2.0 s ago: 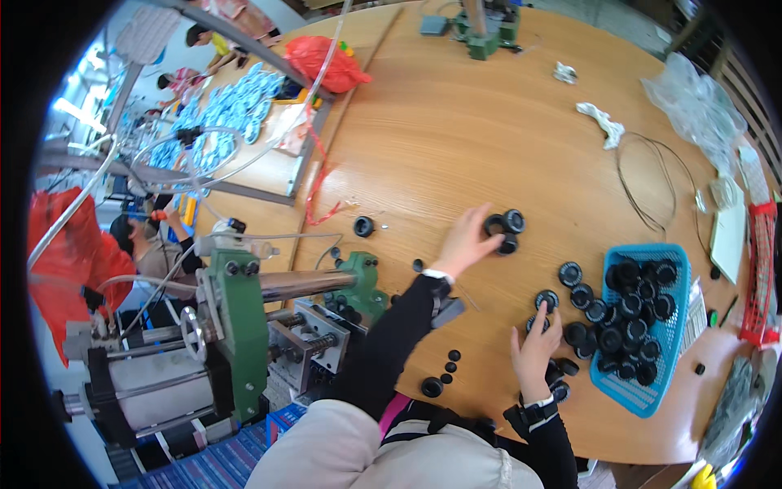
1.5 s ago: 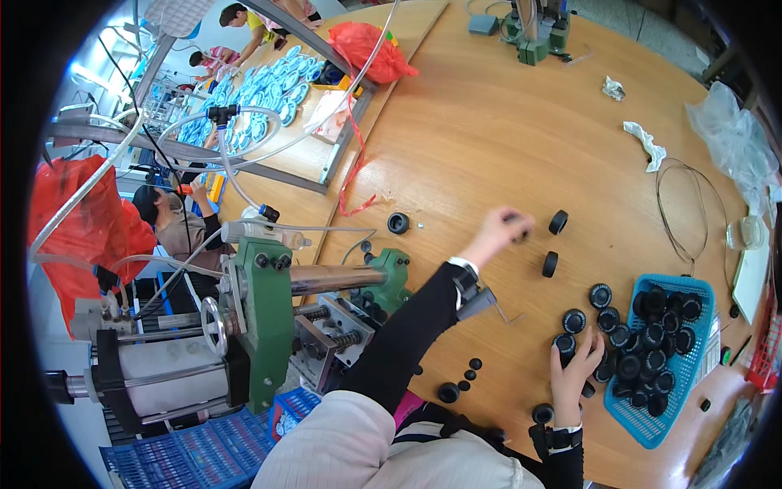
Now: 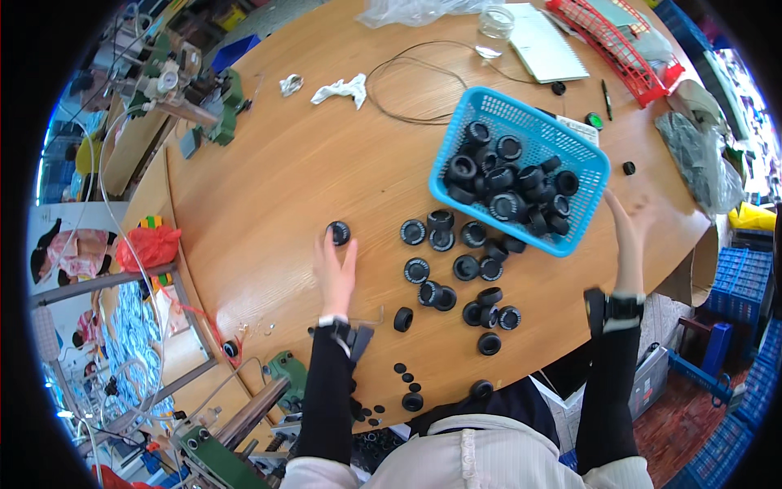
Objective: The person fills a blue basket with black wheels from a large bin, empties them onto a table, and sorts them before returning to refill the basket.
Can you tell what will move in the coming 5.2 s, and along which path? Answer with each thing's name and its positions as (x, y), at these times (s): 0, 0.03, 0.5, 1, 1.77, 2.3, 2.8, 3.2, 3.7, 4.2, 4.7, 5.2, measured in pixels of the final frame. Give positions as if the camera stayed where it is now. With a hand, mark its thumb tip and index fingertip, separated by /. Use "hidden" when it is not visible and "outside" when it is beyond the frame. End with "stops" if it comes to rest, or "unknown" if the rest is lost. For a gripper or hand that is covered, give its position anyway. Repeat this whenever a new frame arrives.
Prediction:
blue plastic basket: (519, 171) (519, 171) (513, 173) (465, 179) (459, 160) (431, 222) (422, 220) (472, 184) (602, 276) stops
white calculator: (579, 130) (579, 130) (579, 130) (579, 130) (579, 130) (579, 130) (579, 130) (579, 130) (579, 130) (579, 130) (558, 154) (574, 122)
left hand: (353, 247)/(326, 236) (353, 259)/(323, 251) (434, 360)/(399, 342) (409, 315)/(380, 298) (422, 252)/(402, 225) (306, 238)/(307, 230) (368, 272)/(356, 256) (365, 275)/(357, 255) (394, 370)/(367, 364) (405, 390)/(382, 376) (406, 388)/(387, 373) (410, 392)/(389, 378)
right hand: (604, 196)/(630, 195) (596, 193)/(612, 194) (567, 207)/(564, 195) (542, 207)/(539, 200) (536, 190)/(547, 167) (512, 229)/(521, 199) (500, 213)/(509, 184) (568, 231)/(587, 210) (598, 340)/(598, 333) (567, 328)/(550, 346) (531, 164)/(524, 162) (569, 158)/(566, 154)

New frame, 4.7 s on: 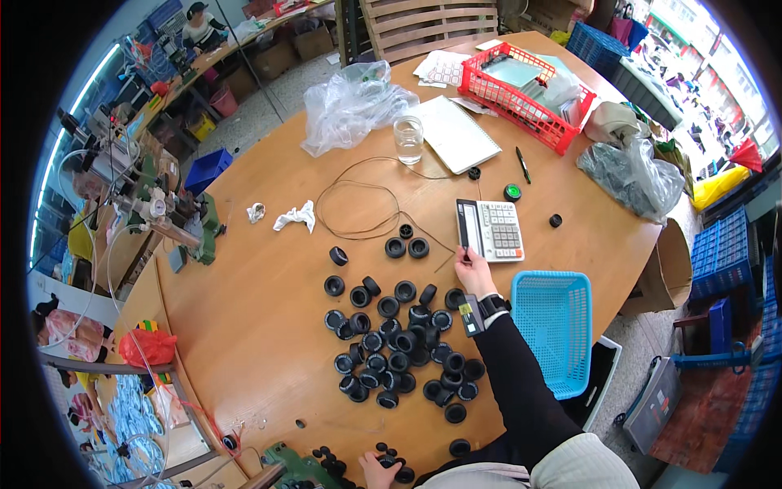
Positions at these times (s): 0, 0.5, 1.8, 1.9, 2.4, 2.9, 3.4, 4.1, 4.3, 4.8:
white calculator: (490, 230) (496, 199) (465, 138) stops
black toy wheel: (459, 449) (459, 449) (459, 449) (459, 449) (459, 449) (458, 444) (447, 385) hidden hidden hidden
black toy wheel: (338, 256) (338, 256) (338, 256) (338, 256) (338, 256) (338, 256) (338, 256) (357, 246) (345, 274) hidden
black toy wheel: (395, 248) (395, 248) (395, 248) (395, 248) (395, 248) (395, 248) (395, 248) (397, 269) (385, 279) hidden
black toy wheel: (418, 248) (418, 248) (418, 248) (418, 248) (418, 248) (418, 248) (418, 248) (418, 271) (405, 283) hidden
left hand: (399, 464)/(379, 453) (402, 466)/(381, 457) (421, 473)/(406, 458) (417, 467)/(395, 451) (400, 452)/(380, 438) (409, 458)/(399, 448) (357, 381)/(348, 376) (371, 260)/(366, 247) (361, 280)/(358, 277) (349, 346)/(348, 338)
right hand: (470, 246)/(464, 246) (500, 230)/(498, 228) (400, 273)/(397, 252) (401, 274)/(399, 250) (466, 357)/(473, 342) (471, 445)/(449, 445) (437, 385)/(445, 355) (396, 295)/(404, 266) (385, 308)/(389, 284) (403, 345)/(411, 334)

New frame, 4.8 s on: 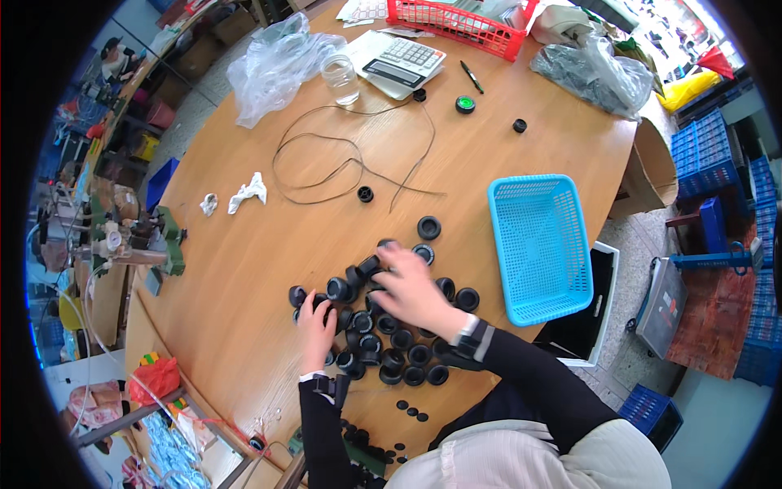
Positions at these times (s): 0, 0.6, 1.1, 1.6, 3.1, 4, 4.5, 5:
blue plastic basket: (540, 248) (540, 248) (535, 247) (624, 259) (567, 298) (514, 319) stops
large black bin with white rim: (584, 312) (584, 312) (584, 312) (584, 312) (542, 305) stops
handful of black wheels: hidden hidden hidden hidden hidden hidden (520, 282) (523, 319)
handful of black wheels: hidden hidden hidden hidden hidden hidden (533, 257) (523, 304)
left hand: (332, 312)/(328, 304) (413, 262)/(402, 235) (420, 266)/(412, 248) (443, 316)/(433, 303) (565, 354)/(564, 356) (529, 281)/(522, 268) (537, 287)/(531, 277) (531, 327)/(523, 314)
right hand: (381, 296)/(386, 282) (580, 329)/(584, 324) (543, 295)/(528, 294) (611, 323)/(606, 314) (592, 311)/(589, 312) (524, 267)/(527, 243) (531, 263)/(524, 253) (534, 305)/(519, 304)

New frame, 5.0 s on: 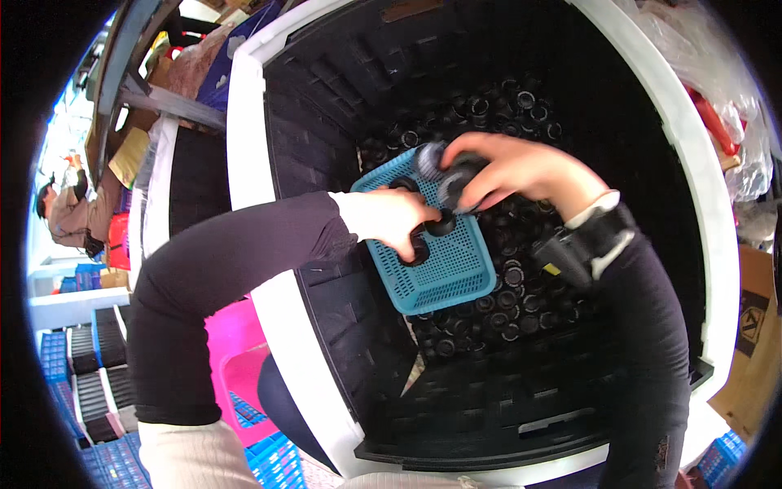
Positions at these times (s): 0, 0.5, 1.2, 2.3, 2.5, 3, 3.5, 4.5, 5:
handful of black wheels: (422, 226) (404, 209) hidden hidden hidden hidden hidden hidden hidden
handful of black wheels: (452, 175) (416, 265) (416, 265) (416, 265) (416, 265) (416, 265) hidden hidden hidden
left hand: (412, 258)/(436, 223) (394, 227)/(396, 209) (436, 130)/(427, 110) (442, 177)/(442, 157) (449, 171)/(446, 151) (442, 172)/(441, 152) (546, 192)/(517, 163) (516, 241)/(529, 208) (522, 248)/(533, 214)
right hand: (467, 205)/(446, 168) (519, 241)/(510, 182) (508, 242)/(480, 189) (504, 224)/(503, 205) (509, 194)/(510, 173) (514, 174)/(528, 167) (590, 182)/(595, 197) (534, 217)/(549, 207) (532, 250)/(547, 205)

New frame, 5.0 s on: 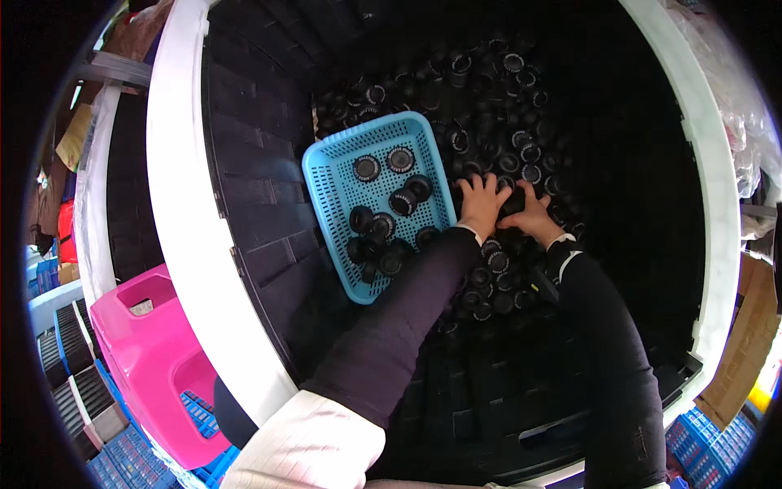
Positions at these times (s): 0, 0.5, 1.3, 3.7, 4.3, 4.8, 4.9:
handful of black wheels: (484, 189) (502, 151) hidden hidden hidden hidden hidden
handful of black wheels: (516, 205) (542, 162) hidden hidden hidden hidden hidden
left hand: (490, 224)/(504, 188) (500, 186)/(515, 135) (513, 208)/(501, 190) (431, 199)/(440, 171) (490, 303)/(521, 267) (486, 288)/(513, 268) (481, 300)/(512, 274)
right hand: (503, 227)/(519, 180) (542, 169)/(528, 138) (524, 172)/(526, 178) (501, 195)/(501, 185) (541, 274)/(558, 221) (531, 279)/(534, 238) (538, 272)/(527, 241)

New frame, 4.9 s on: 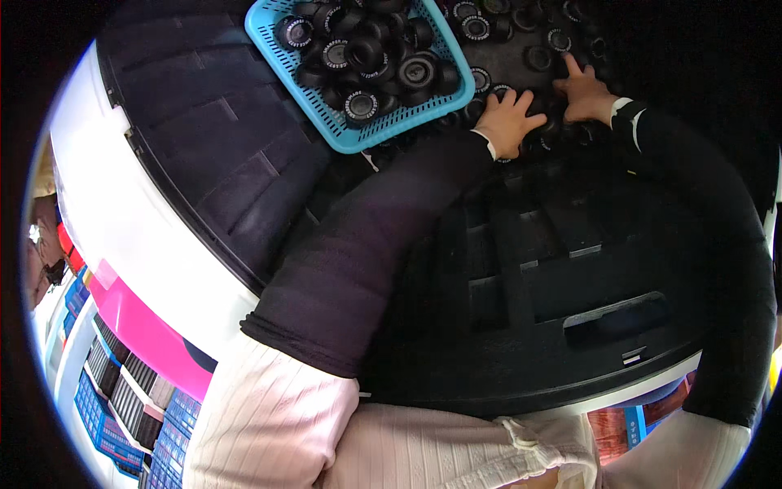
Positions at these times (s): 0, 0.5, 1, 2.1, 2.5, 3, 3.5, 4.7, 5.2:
handful of black wheels: (565, 108) (568, 105) (470, 12) hidden hidden hidden hidden hidden hidden
handful of black wheels: hidden hidden hidden (541, 116) (521, 121) (524, 123) (528, 127) outside (366, 6)
left hand: (509, 149)/(545, 119) (503, 149)/(540, 119) (511, 152)/(534, 132) (500, 169)/(525, 127) (496, 164)/(518, 131) (494, 164)/(522, 135) (496, 163)/(519, 133) (308, 42)/outside (313, 33)/(331, 23)
right hand: (577, 120)/(560, 84) (568, 112)/(566, 103) (459, 3)/(437, 8) (562, 130)/(549, 87) (547, 153)/(529, 97) (528, 149)/(531, 103) (528, 146)/(531, 124) (384, 3)/outside (408, 27)/(401, 15)

